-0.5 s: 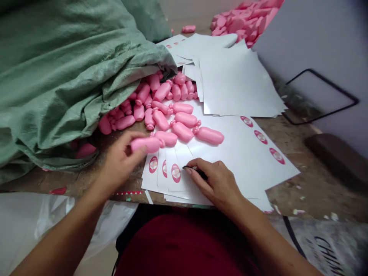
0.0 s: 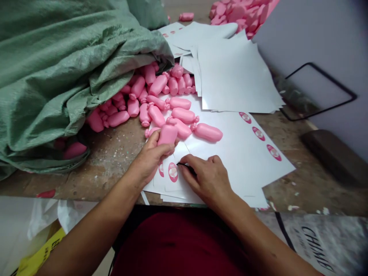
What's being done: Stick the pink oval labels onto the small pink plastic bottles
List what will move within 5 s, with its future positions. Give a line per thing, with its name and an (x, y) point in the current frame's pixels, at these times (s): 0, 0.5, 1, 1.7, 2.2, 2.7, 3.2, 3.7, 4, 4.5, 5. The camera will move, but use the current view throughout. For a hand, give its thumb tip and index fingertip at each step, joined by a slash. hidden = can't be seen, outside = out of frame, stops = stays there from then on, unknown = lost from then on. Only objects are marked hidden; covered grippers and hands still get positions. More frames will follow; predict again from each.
small pink plastic bottle: (167, 138) (165, 140) (167, 142) (198, 185) (198, 185) (197, 187) (98, 255) hidden hidden hidden hidden
small pink plastic bottle: (118, 118) (118, 118) (118, 118) (118, 118) (118, 118) (118, 118) (118, 118) (118, 117) (117, 115) (132, 148) (167, 143)
black tweezers: (187, 167) (189, 166) (203, 166) (220, 174) (218, 174) (209, 171) (179, 183) (189, 180) (197, 172) (179, 177) (193, 176)
pink oval label: (173, 172) (173, 172) (178, 170) (195, 185) (194, 186) (195, 187) hidden hidden hidden hidden hidden
left hand: (175, 145)/(171, 133) (173, 140)/(168, 136) (173, 140)/(169, 136) (183, 153)/(195, 159) (188, 161)/(194, 158) (210, 202)/(195, 164) (120, 228)/(125, 205) (118, 125)/(124, 116) (123, 122)/(121, 103) (140, 152)/(140, 140) (176, 141)/(172, 129)
right hand: (182, 163)/(181, 166) (181, 163)/(179, 165) (181, 163)/(193, 170) (194, 173)/(202, 178) (194, 171)/(201, 178) (193, 170)/(200, 166) (172, 182)/(170, 179) (184, 177)/(177, 178) (187, 169)/(181, 169) (180, 176)/(178, 179) (186, 174)/(181, 173)

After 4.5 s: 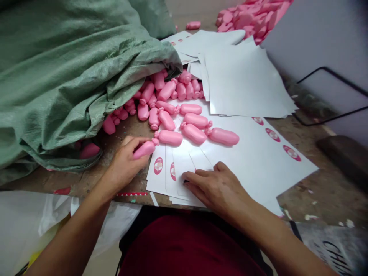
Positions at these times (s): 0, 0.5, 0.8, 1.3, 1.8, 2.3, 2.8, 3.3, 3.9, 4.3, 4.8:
small pink plastic bottle: (144, 150) (178, 146) (174, 144) (184, 150) (178, 146) (182, 148) (184, 149) (183, 149) (193, 163) (202, 172) (203, 174)
black tweezers: (189, 180) (203, 180) (190, 184) (198, 189) (212, 183) (203, 172) (203, 169) (201, 169) (235, 168) (233, 172) (229, 170)
pink oval label: (173, 171) (173, 171) (173, 171) (188, 176) (188, 176) (188, 176) (188, 176) (188, 175) (208, 180) (205, 178) (202, 178)
pink oval label: (158, 166) (158, 166) (158, 166) (172, 172) (160, 166) stops
left hand: (151, 154)/(151, 142) (186, 144)/(182, 133) (182, 142)/(177, 132) (193, 151)/(189, 141) (183, 143)/(181, 133) (187, 146)/(186, 137) (193, 147)/(188, 138) (189, 146)/(187, 137) (200, 149)/(196, 148) (187, 145)/(203, 151) (196, 152)/(205, 156)
right hand: (190, 180)/(187, 182) (196, 177)/(190, 177) (186, 184)/(185, 185) (191, 189)/(187, 174) (202, 182)/(197, 168) (194, 169)/(193, 169) (196, 165)/(196, 168) (193, 165)/(198, 170) (213, 167)/(213, 172) (210, 167)/(213, 175) (206, 167)/(212, 174)

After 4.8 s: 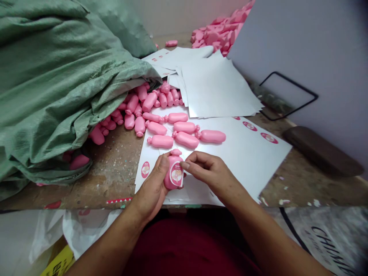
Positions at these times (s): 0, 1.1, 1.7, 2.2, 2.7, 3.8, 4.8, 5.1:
small pink plastic bottle: (174, 170) (98, 222) hidden hidden hidden hidden hidden hidden
small pink plastic bottle: (162, 142) (162, 142) (161, 140) (145, 162) (155, 150) (155, 149) (146, 147) (147, 147)
black tweezers: (198, 165) (210, 166) (172, 185) (178, 174) (172, 166) (184, 160) (180, 164) (169, 169)
pink oval label: (177, 174) (98, 230) hidden hidden hidden hidden hidden hidden
left hand: (167, 152)/(180, 155) (99, 238)/(103, 199) (160, 143)/(166, 134) (147, 167)/(147, 156) (156, 146)/(152, 142) (157, 147)/(154, 142) (152, 145)/(146, 140) (152, 145)/(147, 141)
right hand: (178, 164)/(187, 171) (194, 160)/(197, 167) (166, 184)/(164, 184) (172, 174)/(169, 174) (168, 164)/(170, 166) (168, 159)/(181, 167) (168, 163)/(177, 166) (160, 167)/(169, 171)

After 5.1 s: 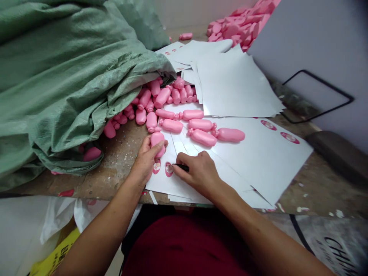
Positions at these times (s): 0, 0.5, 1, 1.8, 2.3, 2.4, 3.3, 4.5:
small pink plastic bottle: (158, 143) (187, 167) (196, 174) (195, 173) (199, 176) (198, 179) hidden hidden
small pink plastic bottle: (171, 126) (171, 126) (171, 126) (171, 126) (171, 126) (171, 126) (175, 125) (162, 134)
black tweezers: (182, 166) (215, 172) (219, 173) (218, 171) (213, 167) (218, 163) (189, 177) (171, 162)
pink oval label: (169, 169) (188, 178) (192, 178) (193, 179) (196, 175) (193, 178) hidden hidden
left hand: (166, 141)/(160, 137) (180, 149)/(188, 150) (184, 152)/(196, 155) (198, 163)/(195, 155) (211, 192)/(198, 157) (212, 196)/(197, 158) (175, 128)/(180, 123) (166, 137)/(165, 128)
right hand: (172, 164)/(181, 169) (191, 170)/(199, 175) (196, 172)/(203, 175) (197, 168)/(204, 176) (197, 168)/(207, 162) (201, 164)/(210, 160) (184, 175)/(181, 175) (167, 160)/(168, 161)

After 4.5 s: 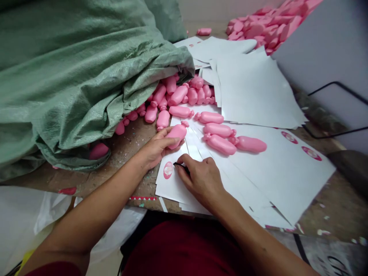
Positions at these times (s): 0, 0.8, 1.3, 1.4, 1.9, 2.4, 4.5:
small pink plastic bottle: (177, 136) (174, 138) (174, 138) (174, 138) (213, 186) (215, 188) hidden
black tweezers: (183, 167) (186, 167) (204, 174) (217, 173) (244, 185) (241, 185) (262, 148)
pink oval label: (168, 170) (168, 170) (176, 171) (188, 175) (210, 190) (209, 188) hidden
left hand: (181, 140)/(180, 130) (178, 137)/(177, 130) (180, 137)/(178, 130) (182, 139)/(177, 130) (200, 158)/(214, 164) (205, 160)/(215, 166) (175, 203)/(173, 187)
right hand: (178, 165)/(179, 165) (180, 164)/(181, 165) (182, 168)/(194, 178) (194, 169)/(203, 178) (221, 183)/(222, 187) (221, 182)/(222, 188) (251, 150)/(250, 138)

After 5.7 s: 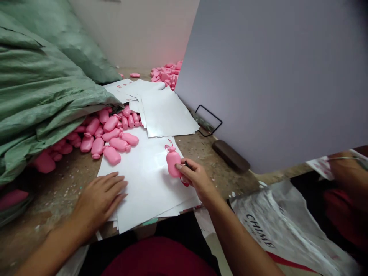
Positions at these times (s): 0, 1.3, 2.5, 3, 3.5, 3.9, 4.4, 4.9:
small pink plastic bottle: (173, 163) (151, 176) (156, 169) (155, 169) (155, 170) (159, 175) (162, 185) (162, 185)
black tweezers: (186, 164) (197, 170) (178, 183) (181, 182) (178, 181) (190, 175) (182, 179) (180, 179)
fanned stack of white label sheets: (148, 180) (137, 174) stops
left hand: (128, 197)/(131, 188) (160, 177)/(157, 169) (160, 162)/(160, 165) (158, 162)/(159, 164) (159, 162)/(160, 165) (161, 163)/(160, 163) (153, 163)/(166, 170) (155, 164)/(166, 170)
right hand: (174, 164)/(173, 167) (193, 169)/(190, 170) (174, 180)/(173, 182) (175, 179)/(174, 181) (170, 180)/(176, 184) (176, 175)/(178, 180) (167, 180)/(170, 186) (165, 180)/(171, 186)

